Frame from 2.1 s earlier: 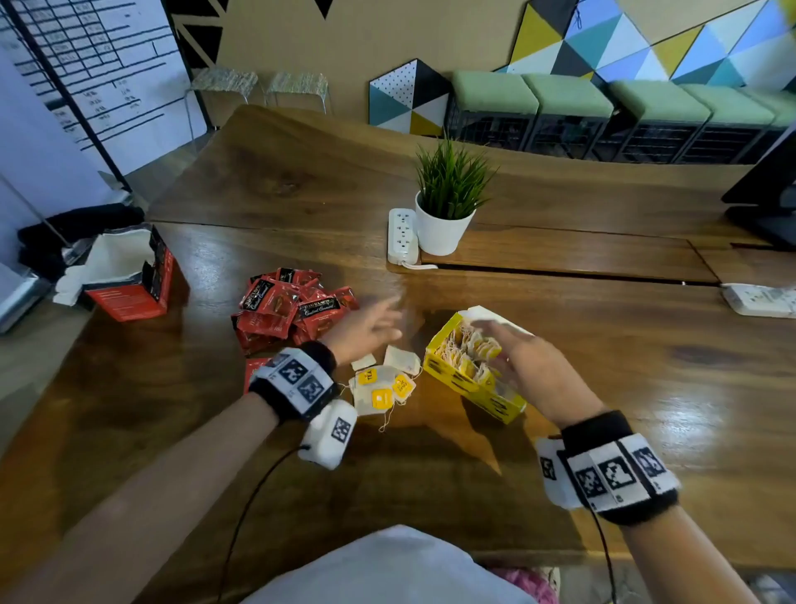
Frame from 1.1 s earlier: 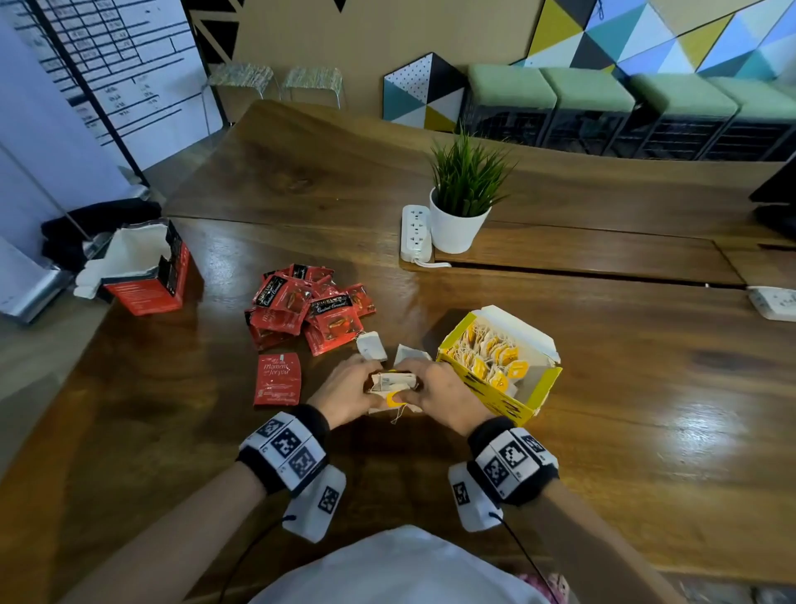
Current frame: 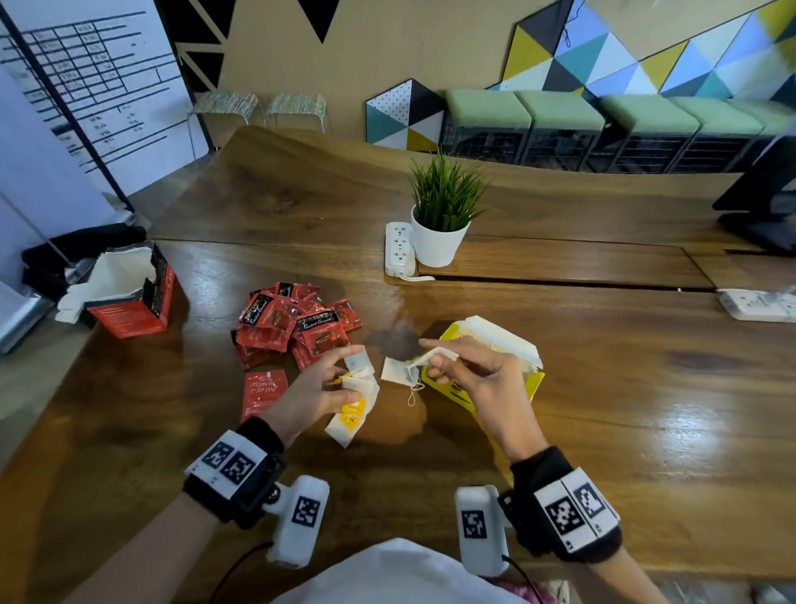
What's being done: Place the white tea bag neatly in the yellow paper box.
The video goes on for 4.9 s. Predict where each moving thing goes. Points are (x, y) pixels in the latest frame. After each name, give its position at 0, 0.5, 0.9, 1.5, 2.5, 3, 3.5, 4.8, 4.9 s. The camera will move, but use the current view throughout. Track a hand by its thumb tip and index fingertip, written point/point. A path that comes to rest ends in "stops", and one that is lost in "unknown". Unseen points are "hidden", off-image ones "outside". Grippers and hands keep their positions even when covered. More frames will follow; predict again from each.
bunch of white tea bags: (354, 401) (377, 382) (392, 375) (397, 363) (421, 385) (415, 386) (406, 366) (384, 376) (379, 375)
left hand: (362, 394)/(370, 349) (376, 374)/(377, 353) (388, 373)/(395, 351) (391, 354)/(392, 341) (349, 362)/(370, 379) (334, 350)/(356, 348) (366, 379)/(385, 360) (381, 348)/(413, 353) (384, 353)/(407, 357)
right hand: (434, 358)/(424, 344) (429, 362)/(425, 351) (411, 379)/(401, 370) (408, 378)/(403, 373) (423, 389)/(417, 368) (420, 385)/(409, 372) (414, 371)/(409, 352) (386, 375)/(395, 370) (379, 386)/(384, 376)

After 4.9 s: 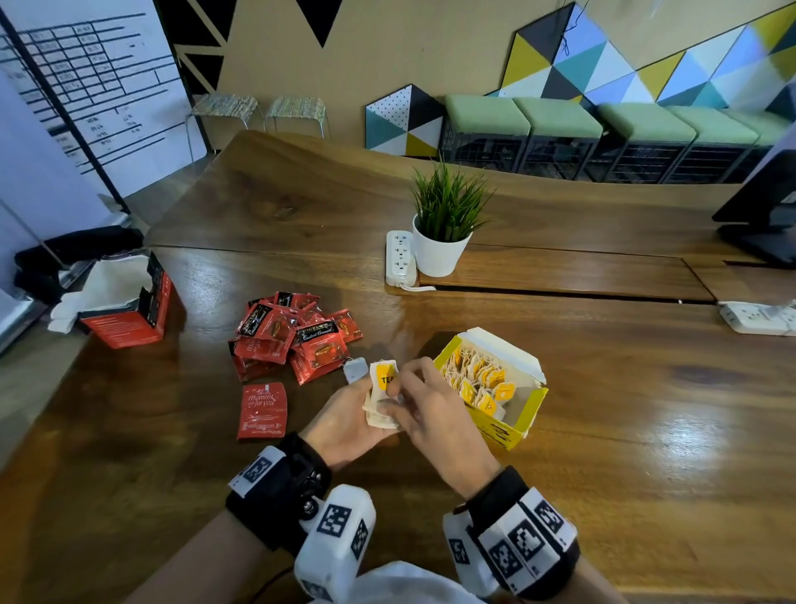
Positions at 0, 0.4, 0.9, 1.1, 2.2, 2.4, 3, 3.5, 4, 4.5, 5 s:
bunch of white tea bags: (382, 394) (383, 402) (376, 411) (369, 421) (362, 421) (372, 412) (382, 405) (386, 416) (384, 412) (383, 421) (426, 415)
left hand: (386, 369)/(410, 374) (383, 373)/(412, 379) (399, 393)/(408, 387) (393, 426)/(410, 416) (368, 384)/(390, 393) (367, 370)/(401, 382) (379, 365)/(410, 382) (384, 377)/(410, 384) (378, 377)/(409, 384) (400, 391)/(412, 389) (437, 447)/(404, 354)
right hand: (382, 404)/(387, 393) (383, 409)/(384, 392) (396, 410)/(390, 400) (409, 421)/(385, 364) (388, 406)/(379, 389) (386, 404)/(379, 390) (388, 422)/(385, 389) (390, 403)/(389, 389) (394, 427)/(397, 403) (394, 427)/(394, 413) (431, 433)/(418, 392)

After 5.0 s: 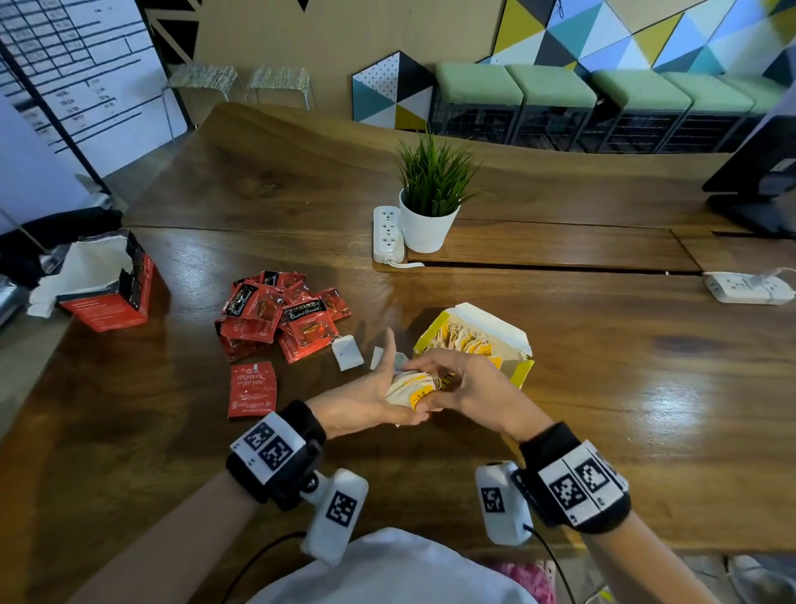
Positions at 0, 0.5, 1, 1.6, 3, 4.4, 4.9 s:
yellow paper tea box: (476, 345) (465, 362) (469, 362) (468, 366) (484, 357) (465, 367) (427, 359)
bunch of white tea bags: (412, 389) (468, 350) (475, 372) (483, 380) hidden (460, 394) (460, 394)
single white tea bag: (347, 352) (347, 352) (347, 352) (347, 352) (374, 381) hidden hidden
single white tea bag: (383, 359) (383, 359) (383, 359) (383, 359) (396, 372) hidden hidden
left hand: (423, 418)/(390, 330) (430, 373)/(417, 298) (418, 342)/(415, 317) (380, 324)/(385, 316) (376, 375)/(390, 365) (412, 345)/(424, 320) (366, 366)/(369, 329)
right hand: (416, 405)/(404, 366) (476, 364)/(468, 340) (488, 381)/(482, 386) (480, 383)/(458, 363) (394, 375)/(400, 359) (484, 367)/(481, 367) (470, 339)/(467, 313)

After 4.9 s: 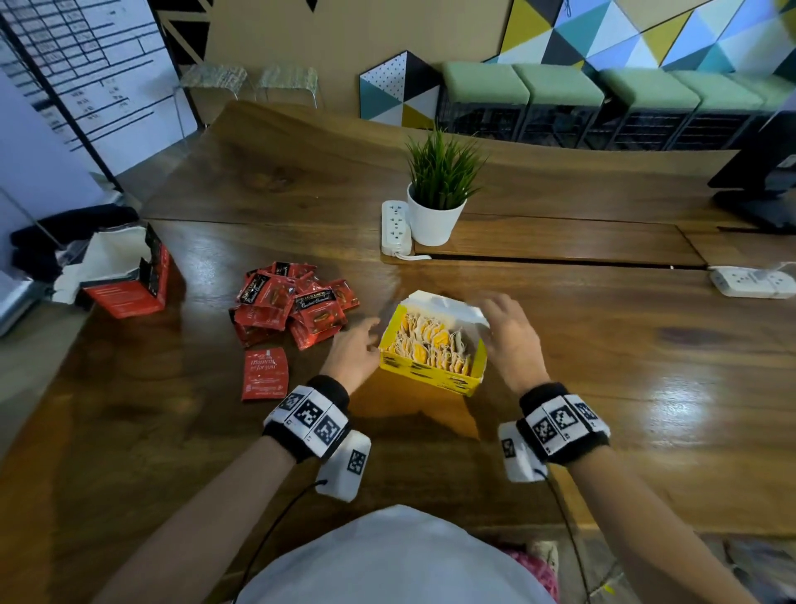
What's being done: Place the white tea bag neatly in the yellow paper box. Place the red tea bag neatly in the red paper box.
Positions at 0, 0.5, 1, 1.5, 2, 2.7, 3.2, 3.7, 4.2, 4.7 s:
yellow paper tea box: (434, 345) (421, 336) (424, 340) (419, 335) (412, 310) (373, 246) stops
bunch of red tea bags: (290, 305) (290, 305) (290, 305) (290, 305) (290, 305) (295, 301) (315, 323) (350, 319) (363, 312) (356, 294)
left hand: (375, 352)/(378, 317) (384, 357)/(365, 313) (400, 357)/(388, 279) (390, 358)/(404, 317) (374, 342)/(369, 295) (274, 305)/(246, 283) (286, 318)/(276, 306) (334, 336)/(327, 298) (314, 334)/(312, 316) (328, 318)/(325, 302)
right hand: (477, 327)/(473, 302) (480, 286)/(470, 300) (475, 336)/(455, 311) (444, 364)/(428, 333) (436, 342)/(422, 316) (309, 313)/(339, 285) (356, 343)/(364, 323) (371, 308)/(372, 292) (413, 295)/(416, 284) (388, 281)/(393, 257)

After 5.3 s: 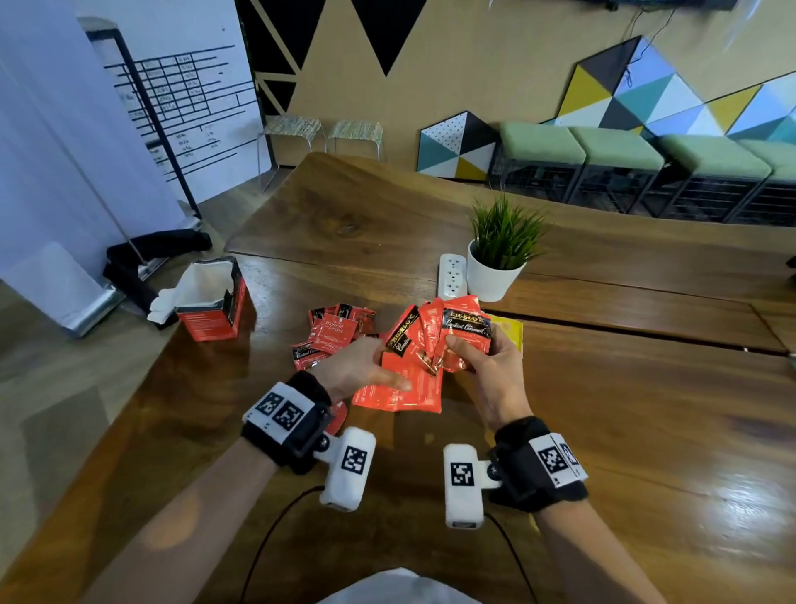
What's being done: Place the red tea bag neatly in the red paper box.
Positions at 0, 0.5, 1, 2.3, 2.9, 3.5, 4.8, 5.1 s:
bunch of red tea bags: (425, 352) (419, 367) (416, 368) (405, 365) (427, 366) (390, 388) (334, 383) (356, 387)
left hand: (413, 387)/(416, 369) (385, 359)/(405, 354) (387, 336)/(419, 349) (392, 340)/(408, 347) (431, 351)/(447, 361) (401, 354)/(425, 383) (310, 331)/(288, 277) (221, 323)/(216, 300)
right hand: (447, 339)/(459, 320) (426, 370)/(439, 357) (425, 372)/(430, 367) (423, 399)/(423, 378) (436, 351)/(445, 341) (397, 371)/(422, 381) (342, 384)/(343, 343) (369, 389)/(366, 363)

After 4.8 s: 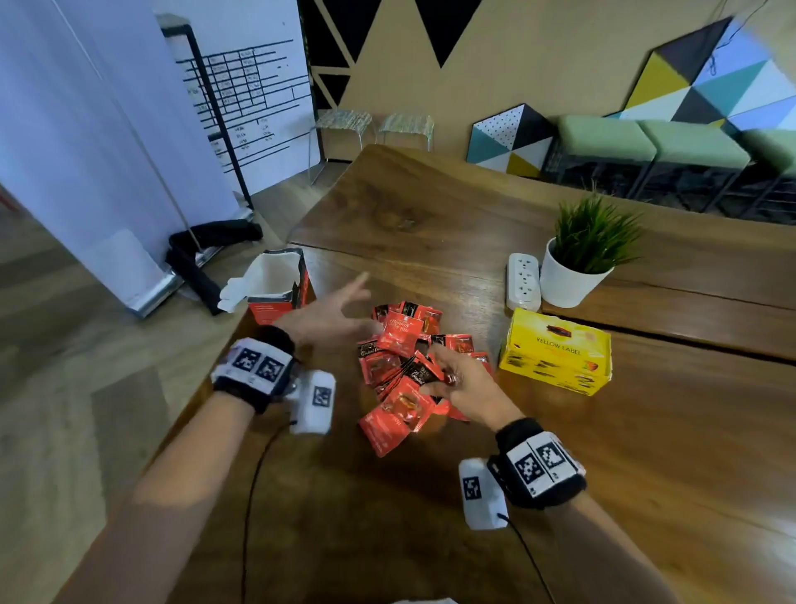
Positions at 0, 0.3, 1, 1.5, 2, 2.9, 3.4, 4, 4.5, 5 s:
red paper tea box: (275, 285) (279, 287) (594, 436) (597, 446) (583, 448) stops
bunch of red tea bags: (414, 389) (438, 394) (620, 406) (555, 441) (549, 424) stops
red tea bag with black label: (378, 364) (378, 364) (378, 364) (378, 364) (378, 364) (355, 355) (377, 354) (371, 404) (398, 419) (411, 391)
red tea bag with black label: (455, 345) (455, 345) (455, 345) (455, 345) (455, 345) (455, 345) (436, 322) hidden hidden hidden
plain red tea bag: (384, 430) (384, 430) (384, 430) (384, 430) (384, 430) (384, 430) (384, 430) (389, 432) (410, 429) (429, 420)
plain red tea bag: (454, 403) (454, 403) (454, 403) (454, 403) (454, 403) (454, 403) (454, 403) (454, 403) (440, 421) (480, 402)
left hand: (391, 331)/(362, 272) (290, 315)/(285, 291) (507, 445)/(551, 445) (518, 458)/(534, 374) (484, 414)/(487, 348) (349, 352)/(341, 339) (373, 344)/(362, 335) (379, 404)/(379, 397) (385, 414)/(386, 401) (424, 412)/(427, 393)
right hand: (419, 389)/(418, 344) (446, 396)/(443, 368) (624, 410)/(624, 392) (561, 452)/(523, 414) (523, 375)/(500, 352) (460, 368)/(446, 330) (442, 330)/(441, 316) (436, 394)/(432, 372) (455, 415)/(456, 373) (439, 391)/(435, 386)

